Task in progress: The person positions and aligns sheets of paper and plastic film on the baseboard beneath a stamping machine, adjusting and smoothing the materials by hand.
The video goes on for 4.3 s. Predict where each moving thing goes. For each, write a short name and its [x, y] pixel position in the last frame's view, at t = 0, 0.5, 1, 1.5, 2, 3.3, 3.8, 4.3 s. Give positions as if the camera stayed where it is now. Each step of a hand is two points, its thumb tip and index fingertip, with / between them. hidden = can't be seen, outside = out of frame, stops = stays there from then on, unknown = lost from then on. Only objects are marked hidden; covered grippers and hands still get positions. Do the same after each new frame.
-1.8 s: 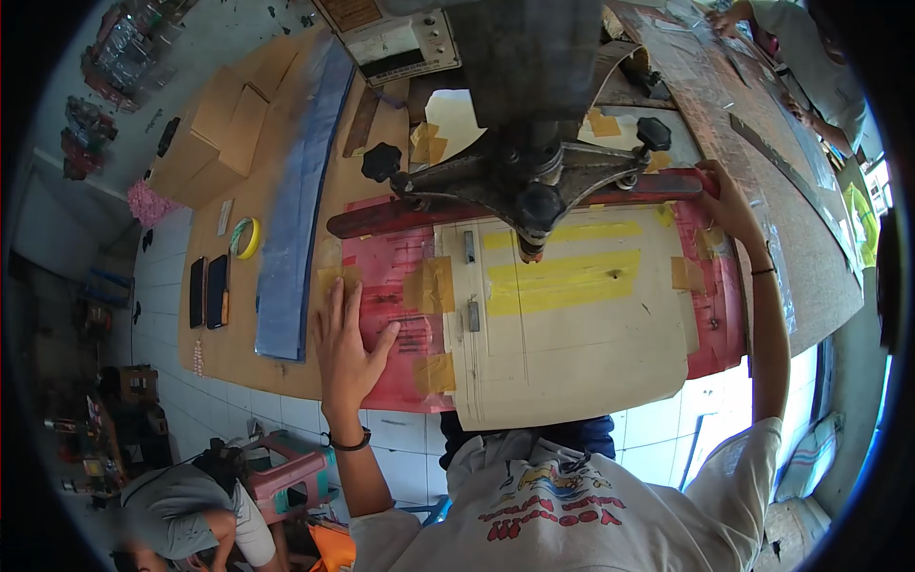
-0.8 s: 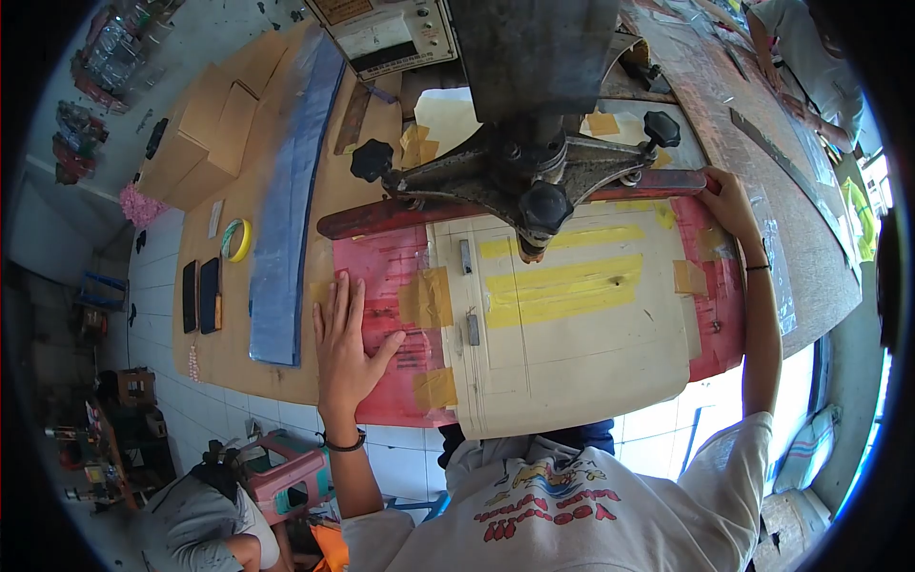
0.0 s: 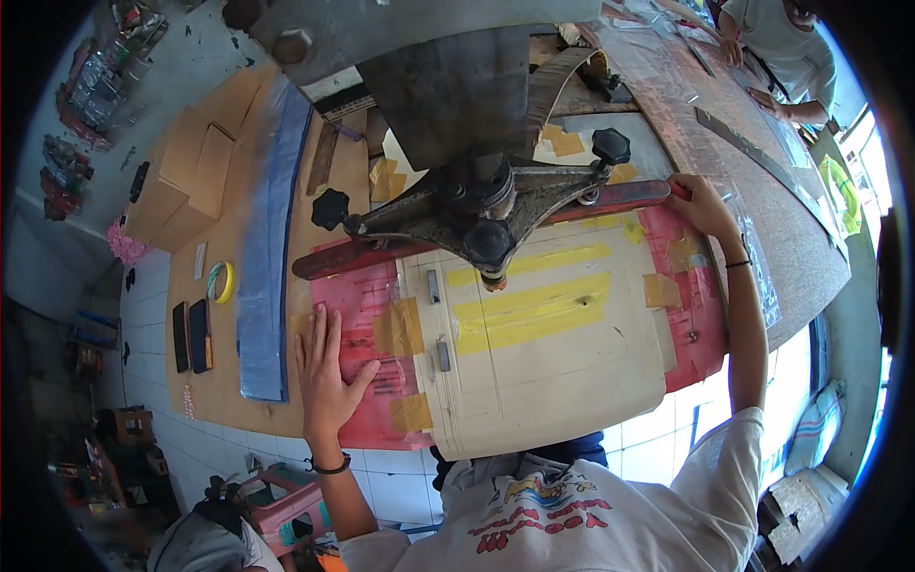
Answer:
right hand: [666, 199]/[667, 191] [666, 200]/[667, 191] [665, 198]/[665, 190] [666, 197]/[666, 188] [665, 198]/[667, 191] [500, 308]/[506, 263] [496, 288]/[504, 246] [495, 289]/[511, 240]

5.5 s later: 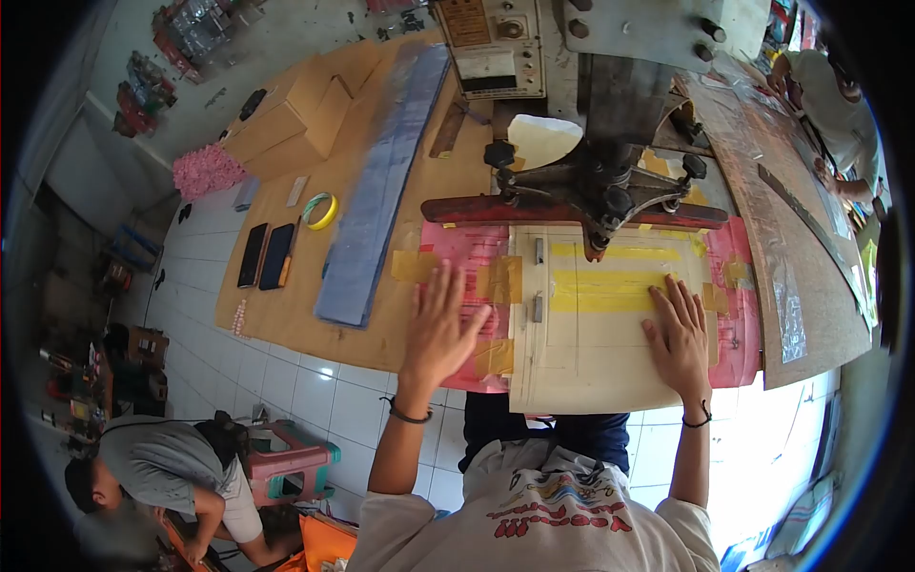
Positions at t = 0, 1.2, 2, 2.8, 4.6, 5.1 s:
left hand: [484, 311]/[456, 267] [360, 234]/[331, 224] [336, 218]/[326, 232] [350, 273]/[343, 268] unknown

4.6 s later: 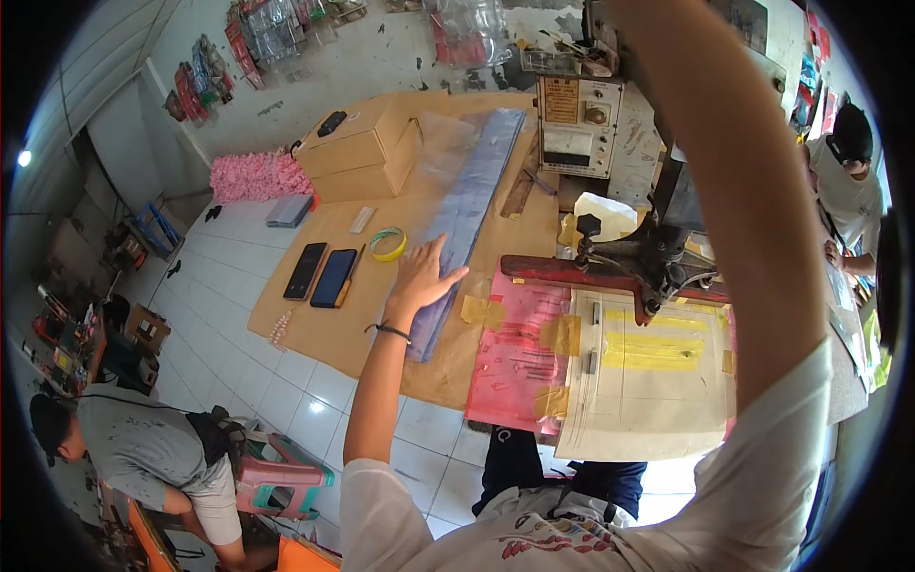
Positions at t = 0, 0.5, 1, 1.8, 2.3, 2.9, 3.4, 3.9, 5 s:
clear plastic film strip: hidden hidden hidden [464, 167] [465, 152] [478, 158] [753, 346] [639, 512] [623, 465]

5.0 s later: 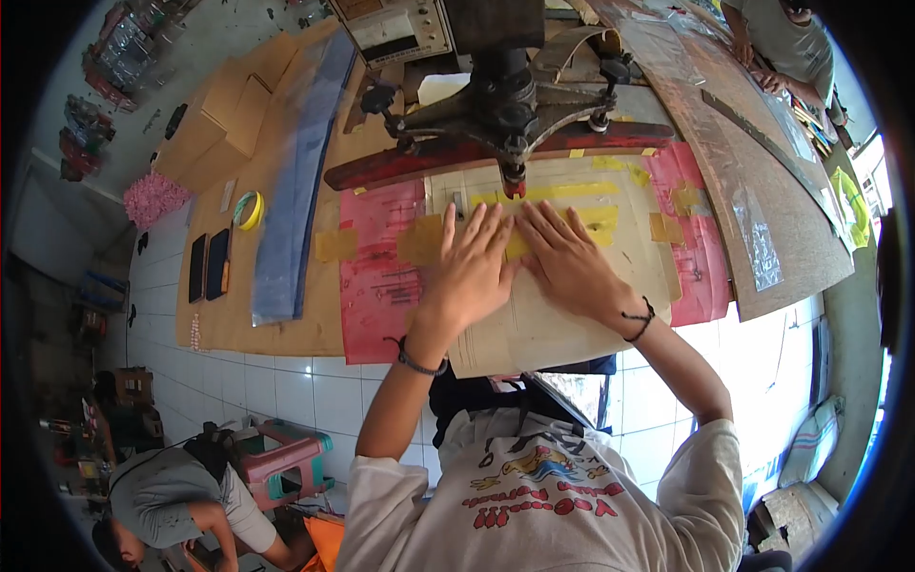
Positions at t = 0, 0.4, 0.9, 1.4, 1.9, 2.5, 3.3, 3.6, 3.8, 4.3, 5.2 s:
clear plastic film strip: [550, 375] [548, 379] [549, 385] [550, 385] [549, 384] [544, 388] [546, 394] [546, 389] [545, 386] [545, 371] [540, 364]
left hand: [515, 261]/[506, 218] [490, 237]/[489, 195] [492, 236]/[476, 196] [480, 229]/[474, 186] [478, 230]/[473, 188] [519, 378]/[505, 341] [523, 372]/[503, 333] [523, 371]/[503, 332] [520, 370]/[503, 331] [520, 370]/[504, 332] [490, 343]/[475, 309]
right hand: [526, 262]/[525, 218] [500, 266]/[507, 220] [495, 259]/[497, 220] [490, 256]/[494, 212] [487, 254]/[490, 212] [495, 251]/[493, 223] [509, 273]/[509, 238] stops

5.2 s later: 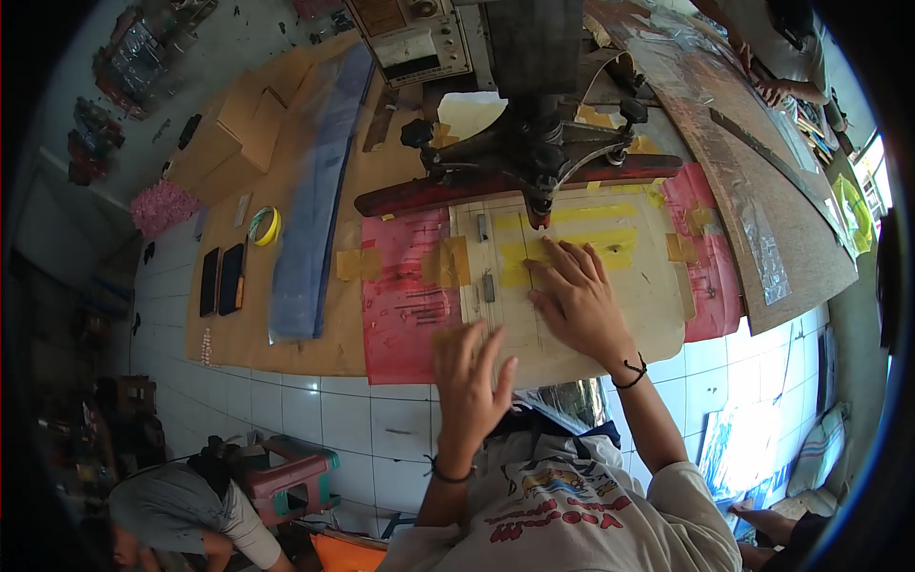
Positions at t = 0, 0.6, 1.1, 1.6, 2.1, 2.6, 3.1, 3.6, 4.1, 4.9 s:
left hand: [516, 363]/[502, 330] [504, 353]/[499, 320] [520, 349]/[503, 317] [530, 351]/[527, 322] stops
right hand: [536, 293]/[535, 263] [536, 294]/[533, 264] [533, 296]/[529, 266] [551, 231]/[559, 199] [553, 217]/[578, 187] [545, 224]/[569, 192] [549, 222]/[575, 189] [549, 218]/[576, 185] [551, 213]/[585, 185] [543, 220]/[559, 188]

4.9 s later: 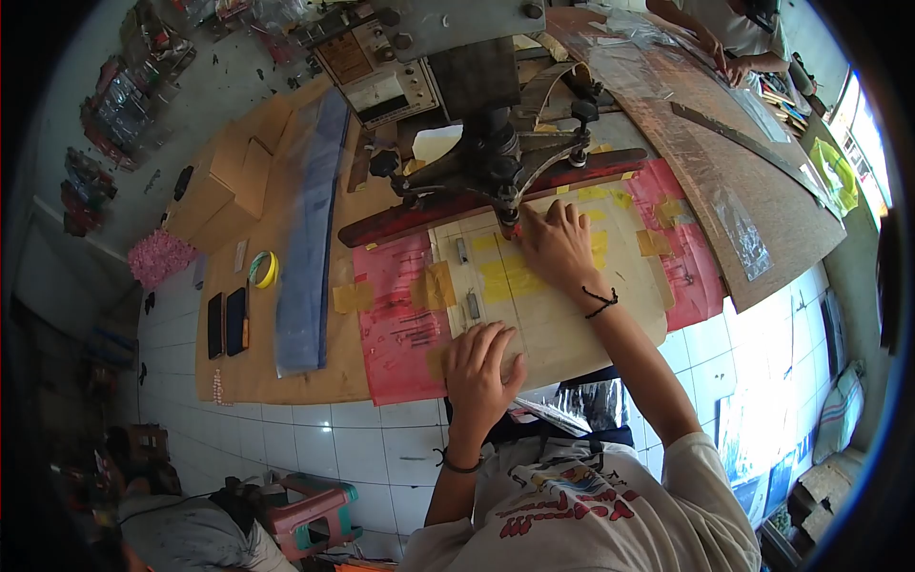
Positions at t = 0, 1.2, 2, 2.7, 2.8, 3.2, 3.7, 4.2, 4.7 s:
clear plastic film strip: [555, 389] [557, 390] [565, 390] [572, 382] [578, 382] [588, 383] [587, 387] [576, 385] [573, 384]
pink plastic sheet with tape: [682, 243] [682, 243] [682, 243] [682, 243] [682, 243] [679, 247] [656, 254] [660, 245] [662, 246]
right hand: [516, 237]/[529, 205] [502, 249]/[518, 224] [502, 252]/[515, 218] [677, 280]/[693, 257] [694, 292]/[718, 272] [702, 281]/[710, 273] [650, 214]/[660, 233] [650, 221]/[656, 225] [655, 218]/[655, 219]

